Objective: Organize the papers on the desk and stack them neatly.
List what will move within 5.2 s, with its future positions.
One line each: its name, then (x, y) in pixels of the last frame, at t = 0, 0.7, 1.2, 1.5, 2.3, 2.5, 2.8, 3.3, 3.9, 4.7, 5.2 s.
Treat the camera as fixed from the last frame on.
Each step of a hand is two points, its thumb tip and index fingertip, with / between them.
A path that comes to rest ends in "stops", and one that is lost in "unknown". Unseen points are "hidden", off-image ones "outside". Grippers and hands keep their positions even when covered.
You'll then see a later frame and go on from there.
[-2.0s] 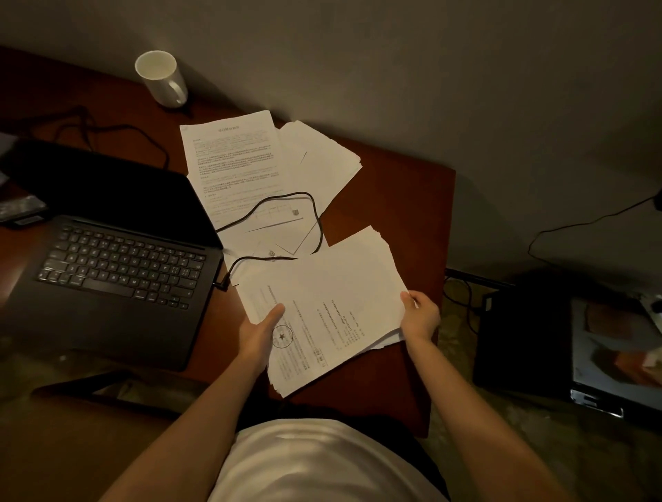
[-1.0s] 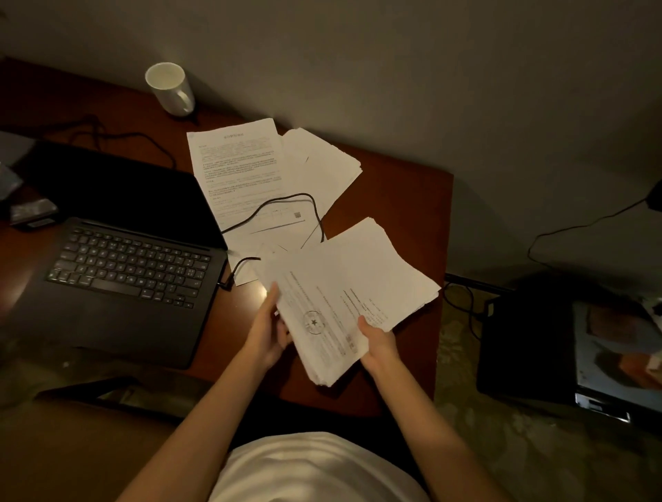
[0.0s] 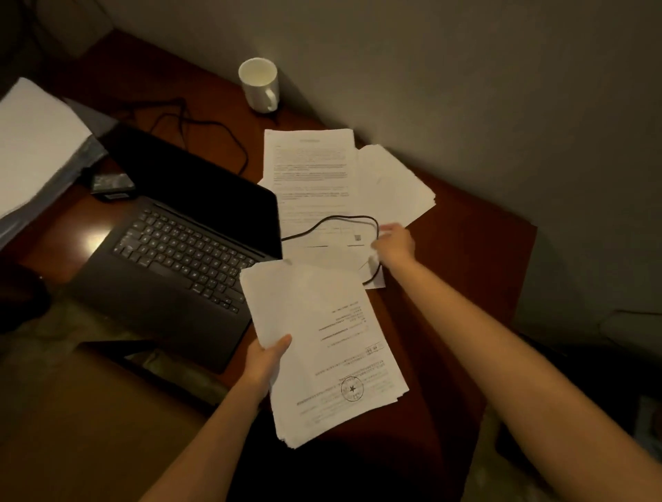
stack of papers with stamped page: (323, 348) (323, 339) (321, 350) (285, 354) (323, 340) (324, 340) (323, 342) (325, 347) (289, 350) (324, 343) (325, 344)
printed document with QR code: (316, 197) (311, 179) (359, 207) (341, 306) (325, 337) (325, 336) (324, 338) (327, 345) (292, 350) hidden hidden
bundle of blank white sheets: (395, 188) (395, 188) (395, 188) (395, 188) (379, 188) (380, 183) (396, 170) (345, 233) (372, 324) (325, 339) (326, 346)
printed document with QR code: hidden hidden hidden (338, 144) (338, 144) (338, 144) (338, 144) (338, 144) (338, 144) (338, 144) (354, 167)
left hand: (293, 339)/(286, 332) (296, 334)/(288, 329) (292, 334)/(286, 326) (280, 331)/(289, 327) (300, 331)/(288, 321) (300, 332)/(289, 322) (301, 333)/(290, 323) (289, 327)/(287, 325) (261, 318)/(288, 318) (293, 328)/(282, 328) (294, 328)/(282, 325)
right hand: (377, 241)/(381, 228) (348, 181)/(347, 178) (406, 230)/(401, 228) (381, 312)/(374, 311) (384, 225)/(388, 228) (374, 213)/(379, 222) (413, 195)/(412, 194) (407, 265)/(393, 252) (401, 293)/(392, 292) (382, 271)/(372, 263) (354, 192)/(371, 200)

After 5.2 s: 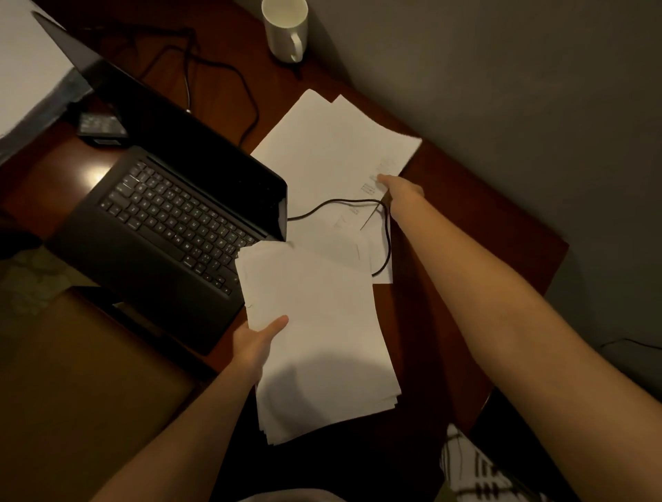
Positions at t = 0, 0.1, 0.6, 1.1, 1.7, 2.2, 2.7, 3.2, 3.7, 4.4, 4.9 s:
stack of papers with stamped page: (319, 340) (319, 340) (320, 338) (318, 336) (290, 356) (272, 362) (314, 341) (317, 337) (311, 341) (314, 345) (316, 346)
bundle of blank white sheets: (319, 337) (319, 337) (319, 336) (318, 339) (288, 364) hidden hidden hidden hidden hidden hidden
blank white sheet: (316, 166) (313, 163) (335, 145) (362, 173) (361, 393) (323, 368) (310, 362) (312, 353) (311, 357) hidden hidden
printed document with QR code: (381, 150) (380, 145) (398, 99) (443, 167) (432, 293) (400, 361) (392, 371) (421, 319) (420, 302) (319, 354) (319, 354)
left hand: (287, 319)/(276, 313) (287, 319)/(276, 313) (288, 320)/(277, 313) (290, 321)/(278, 315) (271, 309)/(275, 314) (270, 306)/(273, 312) (287, 318)/(276, 312) (286, 320)/(276, 312) (273, 310)/(271, 311) (254, 303)/(279, 309) (241, 306)/(277, 308)
right hand: (374, 179)/(392, 189) (355, 173)/(376, 185) (389, 157)/(392, 159) (452, 205)/(444, 191) (417, 306)/(421, 288) (380, 302)/(385, 293) (371, 308)/(380, 299) (465, 293)/(450, 299) (460, 290)/(454, 283) (373, 318)/(376, 294) (363, 317)/(367, 307)

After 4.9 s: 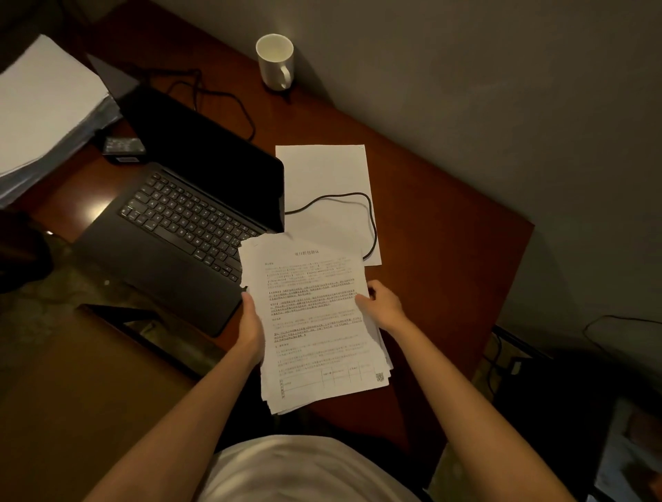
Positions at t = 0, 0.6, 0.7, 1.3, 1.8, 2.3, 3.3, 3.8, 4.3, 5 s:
stack of papers with stamped page: (316, 323) (319, 323) (318, 323) (320, 320) (317, 317) (318, 318) (446, 269) (420, 322) (433, 326) (437, 314)
white document with blank back: (326, 202) (326, 202) (326, 202) (328, 180) (367, 193) (311, 326) hidden hidden hidden hidden
left hand: (247, 289)/(279, 293) (286, 303)/(281, 300) (286, 304)/(281, 299) (287, 303)/(281, 297) (287, 299)/(282, 298) (290, 310)/(286, 302) (374, 262)/(387, 245) (380, 305)/(379, 280) (436, 274)/(417, 263) (430, 231)/(413, 255)
right hand: (357, 294)/(360, 287) (388, 229)/(388, 228) (373, 213)/(377, 216) (373, 210)/(376, 211) (404, 225)/(406, 223) (288, 334)/(287, 336) (458, 309)/(490, 297) (430, 353)/(458, 339) (452, 349)/(456, 340) (449, 333)/(469, 320)

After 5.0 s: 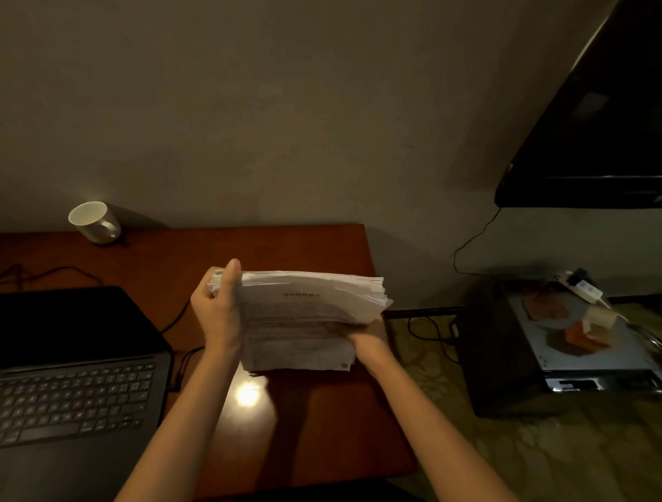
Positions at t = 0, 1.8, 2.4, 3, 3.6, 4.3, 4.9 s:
stack of papers with stamped page: (300, 316) hidden (274, 360) (265, 360) (23, 475) outside outside

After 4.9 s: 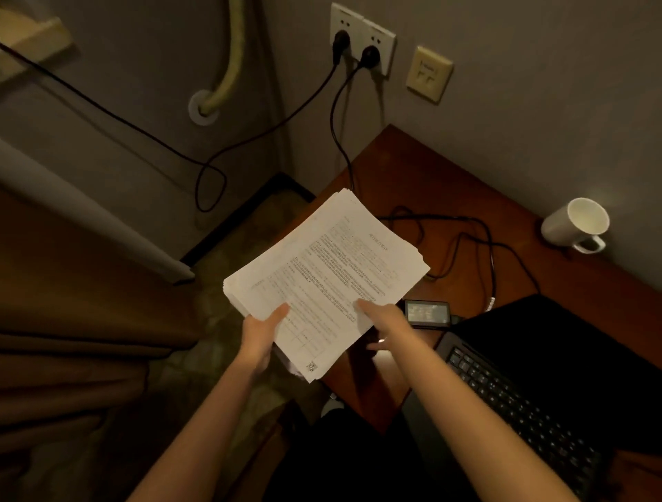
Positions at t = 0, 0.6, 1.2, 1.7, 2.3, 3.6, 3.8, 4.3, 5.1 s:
stack of papers with stamped page: (326, 282) (330, 280) (325, 279) (317, 284) (307, 285) (337, 297) (331, 306) (332, 302) (313, 342)
left hand: (287, 309)/(282, 299) (274, 274)/(251, 269) (291, 278)/(268, 264) (283, 270)/(265, 272) (286, 281)/(281, 282) (284, 313)/(294, 258) (275, 315)/(294, 261) (298, 285)/(290, 261) (248, 300)/(165, 229)
right hand: (356, 300)/(371, 307) (351, 306)/(353, 304) (334, 290)/(336, 301) (340, 301)/(344, 309) (317, 294)/(330, 292) (360, 321)/(399, 290) (367, 321)/(394, 290) (355, 314)/(386, 289) (288, 335)/(322, 326)

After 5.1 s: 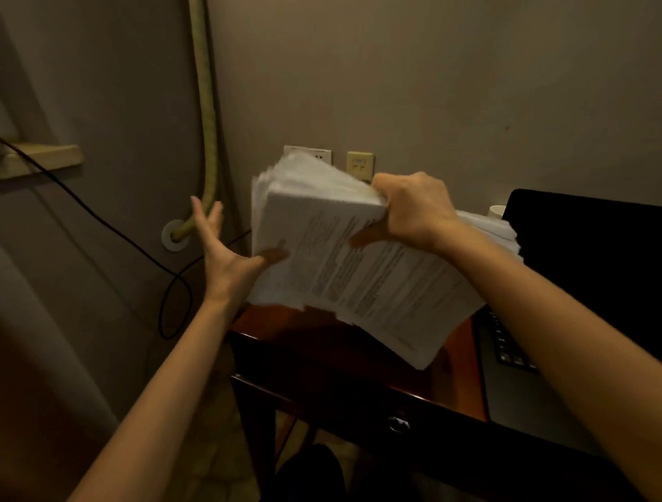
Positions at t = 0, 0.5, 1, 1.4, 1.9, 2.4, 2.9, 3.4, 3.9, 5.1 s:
stack of papers with stamped page: (367, 264) (365, 288) (367, 287) (367, 283) (369, 238) (370, 276) (359, 303) (350, 326) (345, 330) (304, 365)
left hand: (289, 247)/(199, 199) (298, 271)/(286, 248) (299, 275)/(289, 249) (302, 268)/(296, 238) (293, 215)/(287, 203) (308, 253)/(295, 236) (304, 253)/(294, 266) (276, 265)/(289, 292) (235, 337)/(262, 333) (258, 383)/(264, 377)
right hand: (346, 238)/(377, 205) (335, 267)/(345, 223) (429, 289)/(451, 258) (423, 279)/(437, 249) (433, 222)/(452, 207) (431, 270)/(446, 249) (423, 272)/(420, 274) (423, 309)/(411, 310) (414, 314)/(413, 318) (361, 431)/(353, 413)

